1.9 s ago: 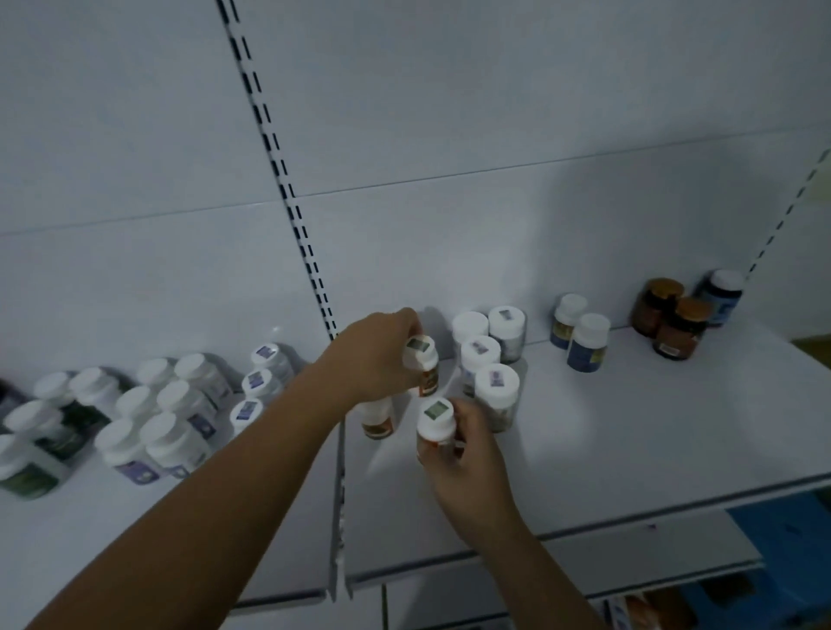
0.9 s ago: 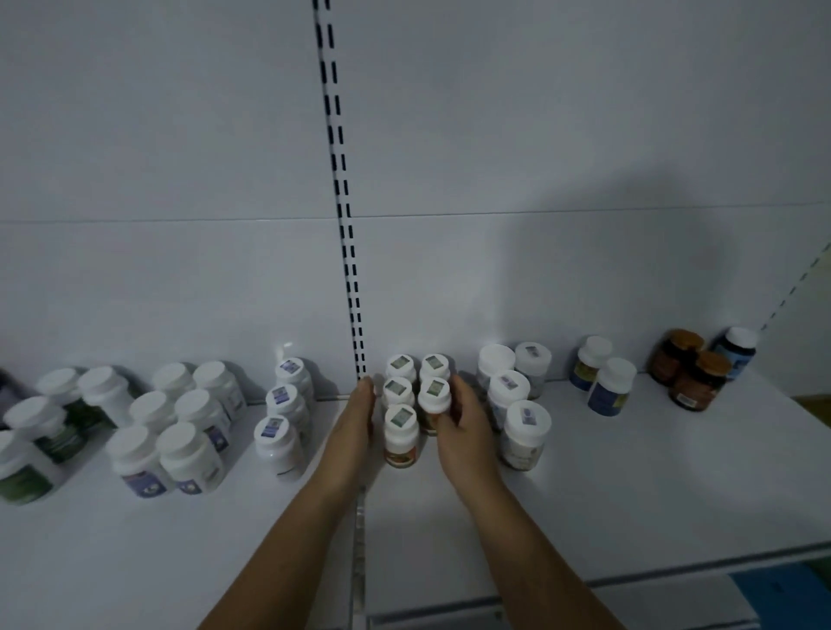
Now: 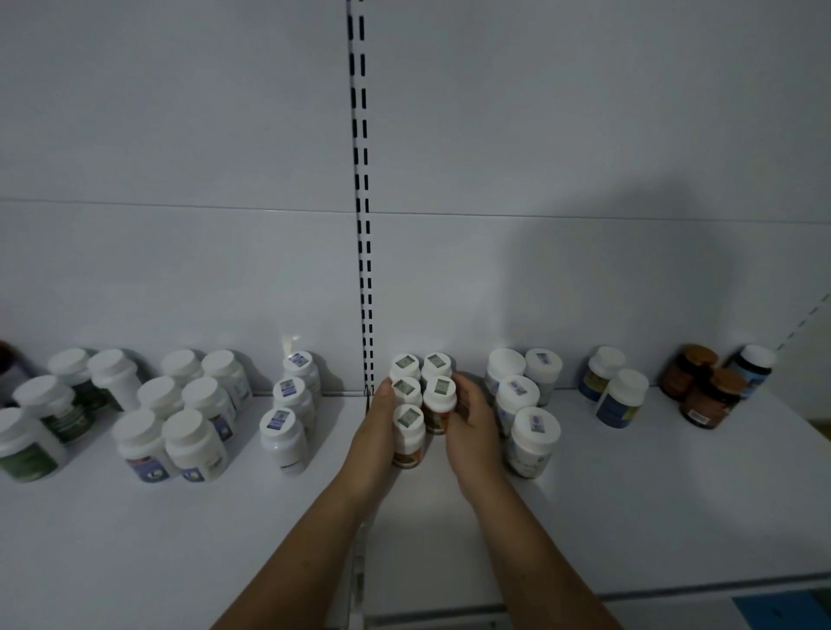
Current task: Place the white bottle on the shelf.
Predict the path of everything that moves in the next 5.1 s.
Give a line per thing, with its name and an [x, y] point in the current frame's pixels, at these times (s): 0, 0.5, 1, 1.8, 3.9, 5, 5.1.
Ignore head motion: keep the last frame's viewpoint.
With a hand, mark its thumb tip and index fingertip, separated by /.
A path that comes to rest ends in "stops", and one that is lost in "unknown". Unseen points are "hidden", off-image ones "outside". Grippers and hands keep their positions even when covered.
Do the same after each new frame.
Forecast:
left hand: [393, 389]/[416, 382] [371, 358]/[350, 305] outside unknown
right hand: [441, 400]/[442, 374] [385, 384]/[392, 324] outside unknown

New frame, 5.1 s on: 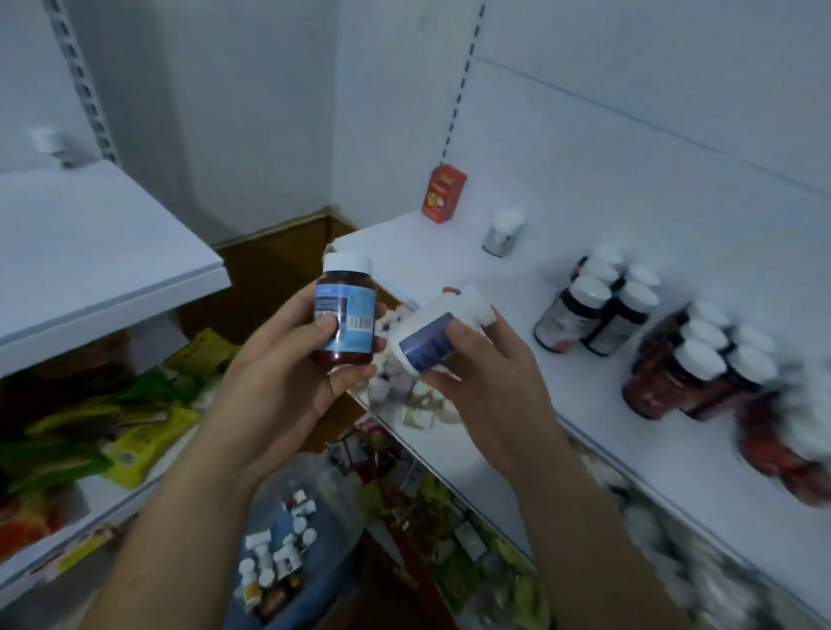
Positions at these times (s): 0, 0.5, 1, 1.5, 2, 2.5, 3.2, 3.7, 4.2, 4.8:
dark bottle with light blue label and white cap: [344, 309] [787, 496] hidden hidden hidden hidden hidden hidden hidden hidden
white bottle with navy and gold label: [439, 331] outside hidden hidden hidden hidden hidden hidden hidden hidden
left hand: [339, 316]/[358, 281] [799, 520]/[779, 451] unknown
right hand: [439, 323]/[437, 313] outside unknown

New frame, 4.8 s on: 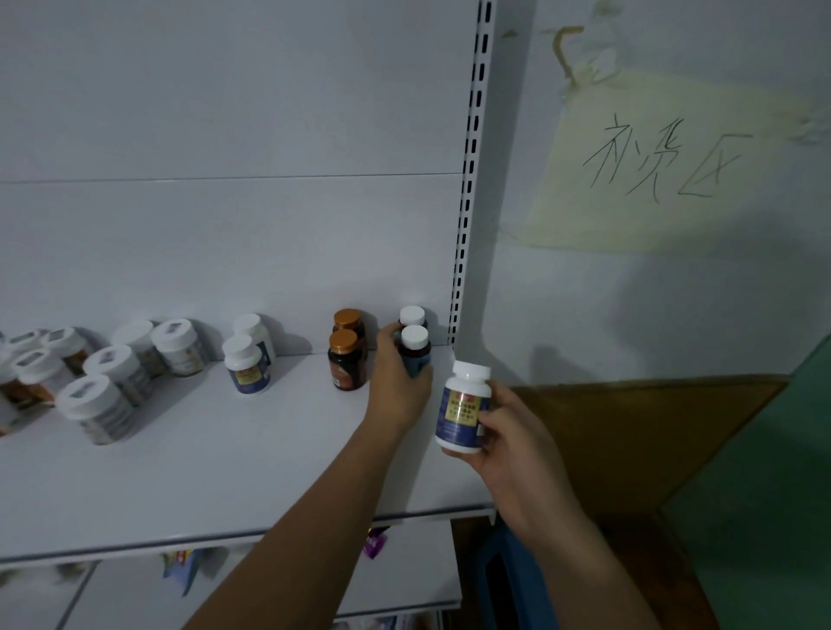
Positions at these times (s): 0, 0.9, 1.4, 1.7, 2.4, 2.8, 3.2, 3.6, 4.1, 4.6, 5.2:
white bottle with navy and gold label: [464, 408] [233, 405] [230, 390] [226, 389] [215, 393] [209, 396] stops
left hand: [428, 368]/[401, 326] [145, 423]/[117, 358] [128, 406]/[128, 348] [133, 404]/[136, 349] outside outside unknown
right hand: [472, 421]/[464, 383] [223, 421]/[240, 377] [219, 411]/[243, 378] [215, 410]/[248, 377] outside/[41, 377] outside unknown

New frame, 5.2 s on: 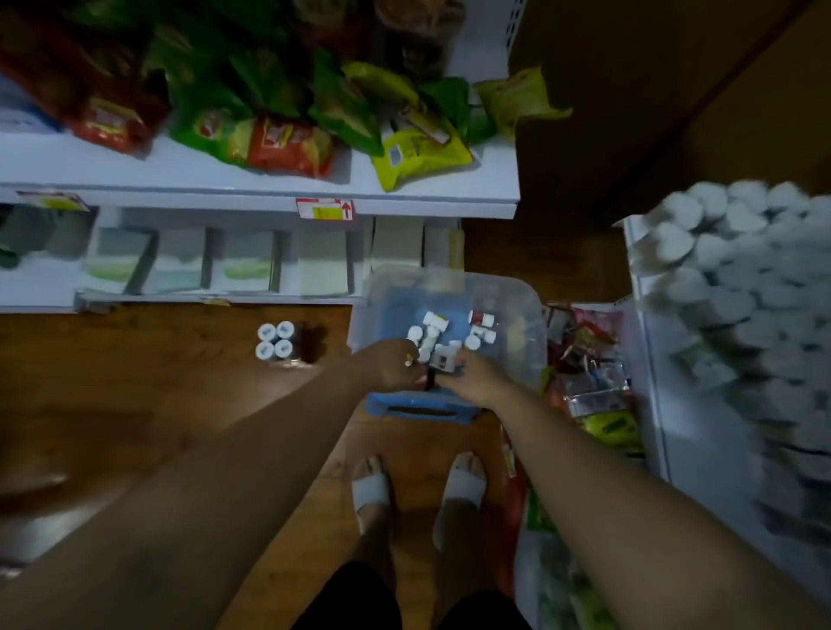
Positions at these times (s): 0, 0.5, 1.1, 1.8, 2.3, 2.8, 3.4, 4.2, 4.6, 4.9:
left hand: [423, 371]/[409, 366] [414, 385]/[410, 374] [539, 232]/[544, 229] unknown
right hand: [427, 379]/[443, 372] [417, 374]/[426, 364] [580, 196]/[571, 180] unknown

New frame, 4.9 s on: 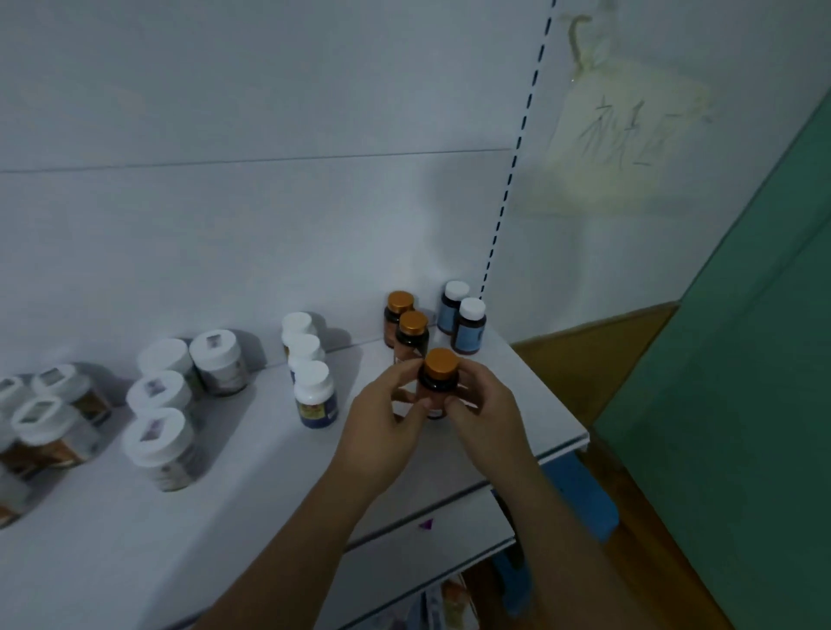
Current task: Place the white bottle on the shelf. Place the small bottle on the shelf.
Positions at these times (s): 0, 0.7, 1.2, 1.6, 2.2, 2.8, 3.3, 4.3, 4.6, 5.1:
amber bottle with copper label and orange cap: [438, 382] [428, 364] [448, 362] hidden hidden hidden hidden hidden hidden hidden
left hand: [423, 401]/[430, 361] [424, 394]/[416, 355] [434, 372]/[413, 329] [370, 449]/[281, 375] unknown
right hand: [447, 398]/[445, 359] [435, 385]/[427, 357] [452, 365]/[456, 321] [407, 430]/[376, 339] unknown

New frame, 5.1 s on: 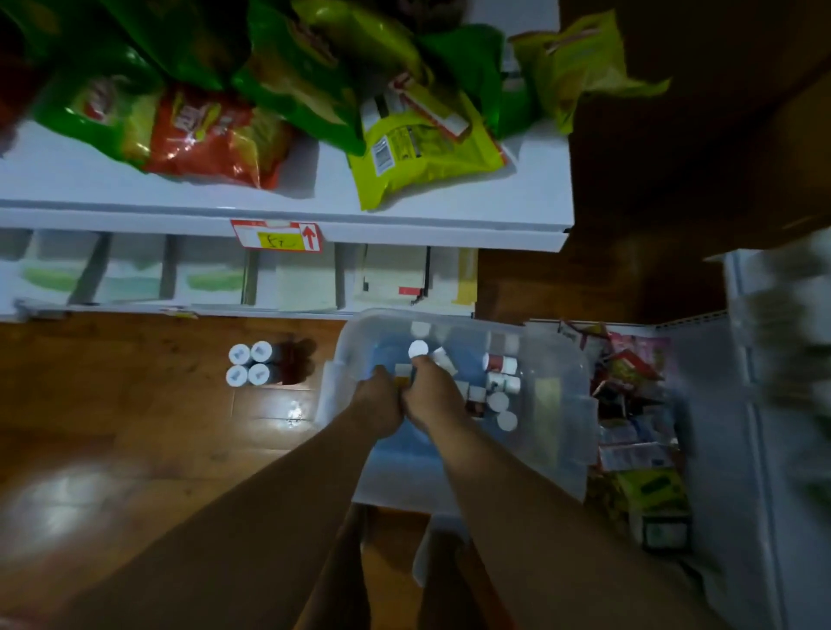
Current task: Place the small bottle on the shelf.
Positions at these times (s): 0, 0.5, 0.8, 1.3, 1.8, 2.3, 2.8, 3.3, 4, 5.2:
small white bottle with yellow label: hidden [414, 368] [480, 307] hidden hidden hidden hidden hidden hidden hidden
left hand: [390, 396]/[381, 389] [403, 381]/[401, 386] [429, 344]/[431, 288] unknown
right hand: [403, 381]/[409, 375] [405, 376]/[414, 368] [456, 325]/[472, 291] unknown

